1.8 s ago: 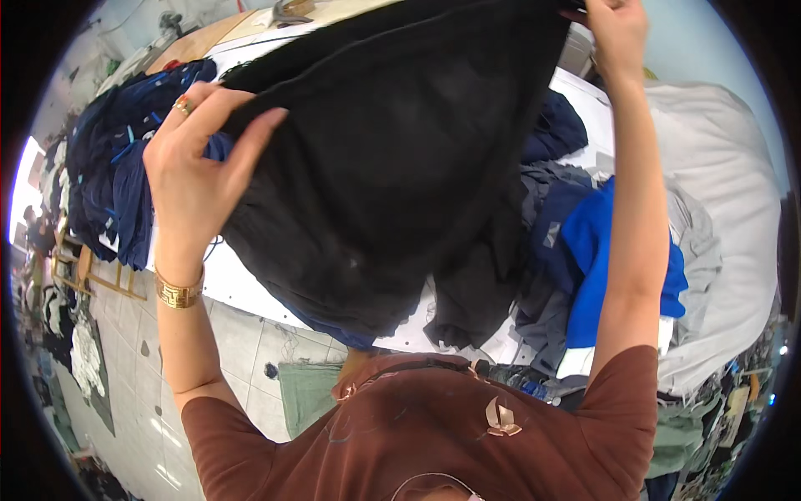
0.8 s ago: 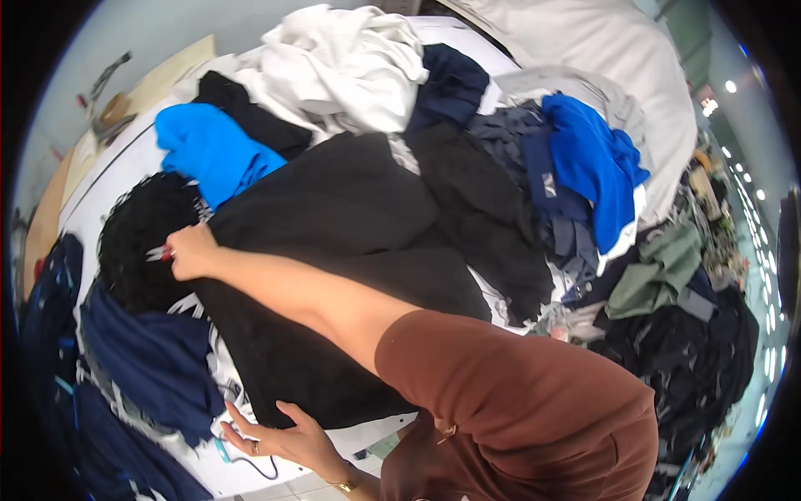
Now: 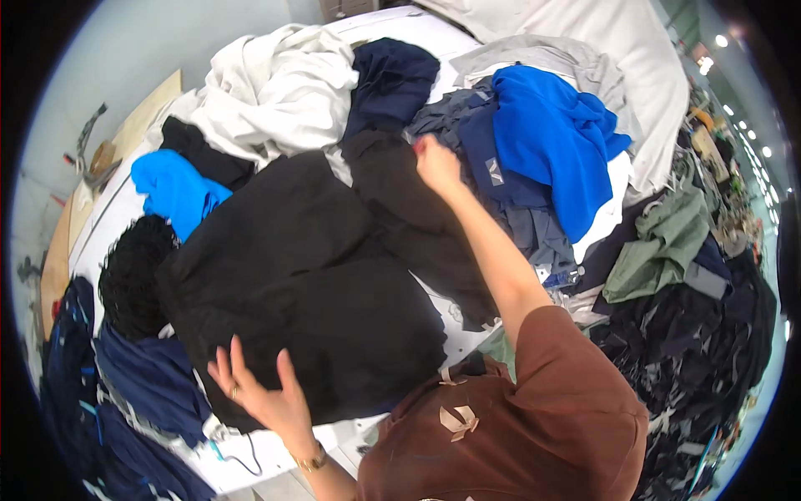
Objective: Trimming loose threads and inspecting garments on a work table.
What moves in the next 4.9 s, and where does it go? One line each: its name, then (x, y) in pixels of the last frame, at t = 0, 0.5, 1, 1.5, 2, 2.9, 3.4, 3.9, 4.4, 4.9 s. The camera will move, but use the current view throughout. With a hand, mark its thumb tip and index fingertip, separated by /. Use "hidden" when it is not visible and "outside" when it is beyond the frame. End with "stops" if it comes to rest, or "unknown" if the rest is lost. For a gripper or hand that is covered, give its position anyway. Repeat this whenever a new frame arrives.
black shorts: (413, 207) (610, 195) (510, 172) (403, 254) (400, 249) (412, 243) (413, 245) (419, 245) (434, 238) (435, 235)
red-handled thread snips: (416, 144) (657, 27) outside (515, 141) (451, 256) (489, 226) (486, 227) (491, 222) (492, 204) (487, 199)
left hand: (275, 355)/(235, 341) (474, 156)/(461, 108) (205, 165)/(198, 173) (373, 359)/(367, 364) (439, 307)/(440, 323) (438, 268)/(425, 278) (423, 267)/(434, 273) (430, 269)/(420, 260) (387, 229)/(399, 244) (396, 231)/(382, 247)
right hand: (422, 147)/(425, 142) (630, 19)/outside outside (477, 252)/(473, 252) (451, 269)/(445, 247) (471, 229)/(466, 229) (470, 232)/(467, 232) (473, 227)/(468, 229) (474, 208)/(459, 214) (468, 203)/(453, 212)

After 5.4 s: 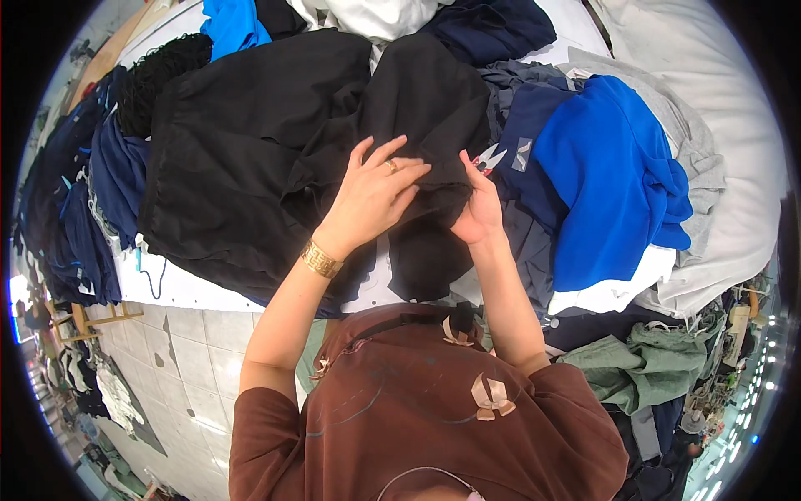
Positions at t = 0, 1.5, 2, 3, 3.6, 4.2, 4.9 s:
black shorts: (400, 144) (396, 143) (393, 142) (372, 184) stops
red-handled thread snips: (486, 162) (424, 177) (454, 158) (468, 189) (496, 138) (500, 145) (509, 140)
left hand: (413, 189)/(425, 167) (402, 189)/(394, 171) (409, 197)/(400, 170) (287, 188)/(296, 181) (267, 163)/(292, 167) (260, 163)/(283, 185) (253, 173)/(276, 172)
right hand: (468, 155)/(437, 154) (414, 190)/(439, 186) (429, 173)/(452, 172) (458, 193)/(468, 190) (478, 140)/(480, 147) (482, 144)/(481, 151) (489, 142)/(484, 136)

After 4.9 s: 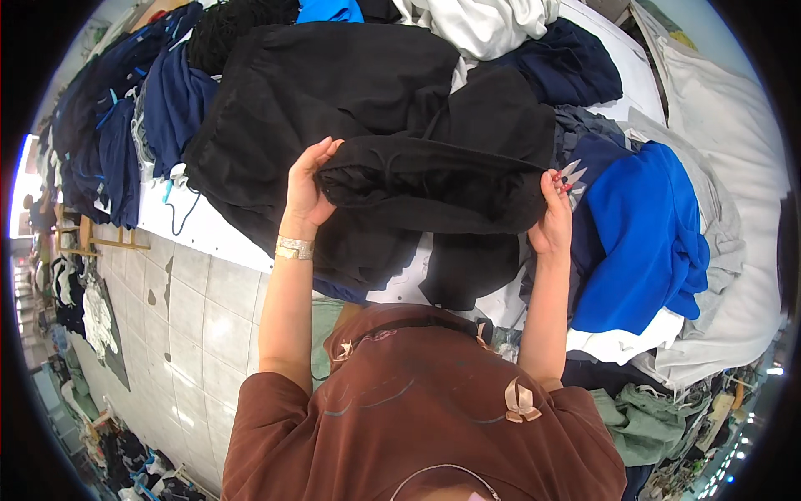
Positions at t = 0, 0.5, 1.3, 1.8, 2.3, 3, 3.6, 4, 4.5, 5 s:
black shorts: (438, 182) (451, 185) (453, 183) (449, 182) (462, 174) stops
red-handled thread snips: (567, 180) (552, 185) (560, 199) (555, 197) (551, 195) (545, 196) (509, 224) (504, 217) stops
left hand: (324, 139)/(347, 145) (357, 191)/(351, 193) (346, 199)/(367, 187) (353, 196)/(373, 184) (385, 212)/(397, 228) (437, 205)/(448, 207) (447, 200)/(449, 218) (443, 198)/(455, 212) (441, 195)/(458, 212) (440, 202)/(451, 221)
right hand: (549, 177)/(545, 170) (535, 183)/(532, 180) (553, 194)/(533, 176) unknown

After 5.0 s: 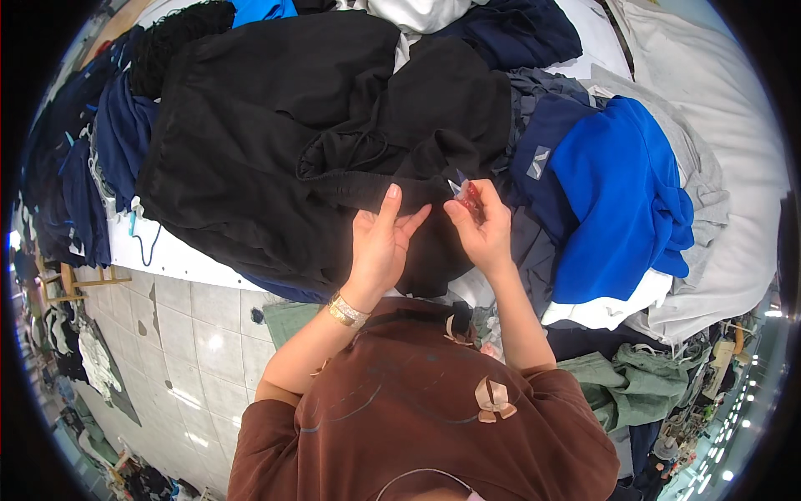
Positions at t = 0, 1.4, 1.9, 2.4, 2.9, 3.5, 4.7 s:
black shorts: (411, 150) (406, 162) (408, 157) (410, 133) stops
red-handled thread snips: (466, 193) (438, 217) (447, 208) (392, 161) (415, 148) (400, 193) (408, 183)
left hand: (389, 190)/(404, 208) (324, 160)/(318, 159) (339, 164)/(335, 166) (380, 201)/(377, 199) (380, 194)/(380, 162) (378, 193)/(380, 170) (378, 198)/(385, 175)
right hand: (439, 205)/(459, 207) (427, 230)/(439, 224) (426, 231)/(433, 219) (382, 174)/(383, 161) (392, 164)/(397, 179) (398, 189)/(388, 175) (408, 202)/(435, 184)

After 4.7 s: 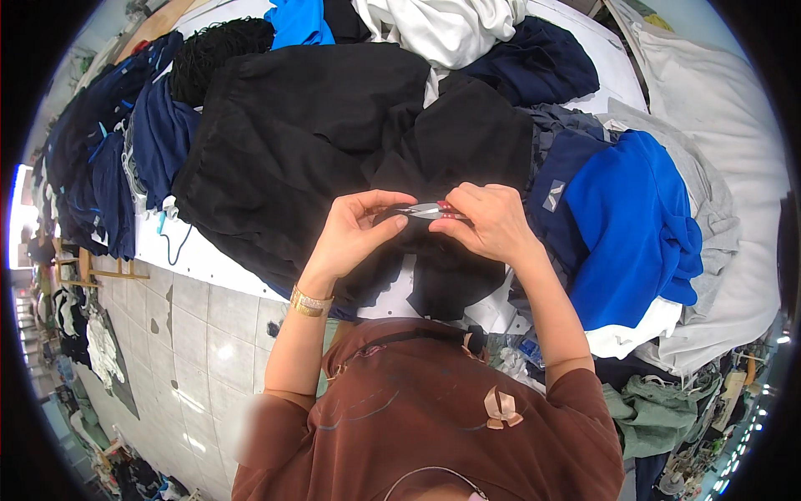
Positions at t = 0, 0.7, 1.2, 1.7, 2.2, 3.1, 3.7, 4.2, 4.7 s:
black shorts: (441, 169) (443, 165) (444, 157) (444, 168) (443, 170) (434, 201) (425, 156) (406, 24) (405, 172)
red-handled thread snips: (434, 210) (432, 197) (444, 171) (445, 205) (432, 210) (487, 219) (626, 100) hidden (501, 224)
left hand: (407, 223)/(414, 201) (401, 222)/(404, 193) (407, 220)/(406, 193) (405, 216)/(406, 196) (407, 221)/(409, 199) (367, 229)/(366, 237) (237, 109)/(248, 96) outside (326, 262)/(336, 236)
right hand: (433, 228)/(458, 212) (428, 215)/(443, 198) (426, 186)/(424, 187) (439, 220)/(469, 214) (426, 227)/(458, 217) (455, 243)/(474, 234) (581, 117)/(599, 107) outside (501, 242)/(508, 232)

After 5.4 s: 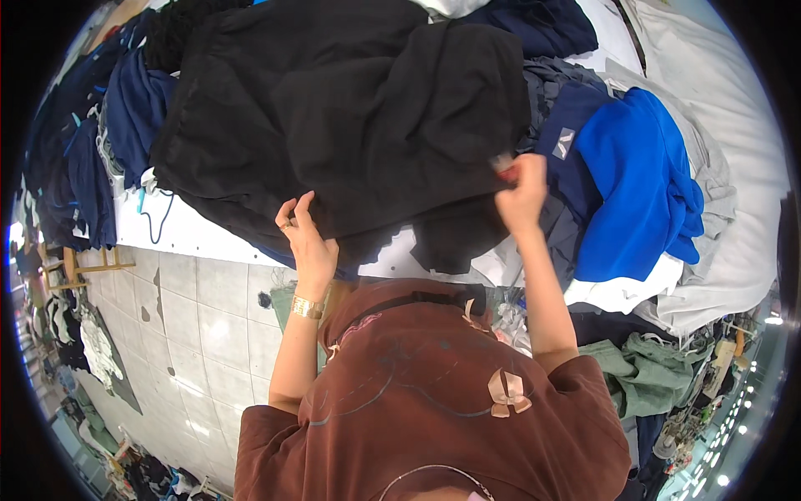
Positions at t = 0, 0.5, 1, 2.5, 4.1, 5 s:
black shorts: (394, 138) (550, 130) (358, 101) (304, 112) stops
red-handled thread snips: (506, 169) hidden hidden (535, 225) hidden hidden
left hand: (320, 233)/(308, 192) (413, 249)/(436, 209) (221, 145)/(208, 142) (175, 100)/(175, 98) (204, 80)/(209, 79) (185, 76)/(190, 74)

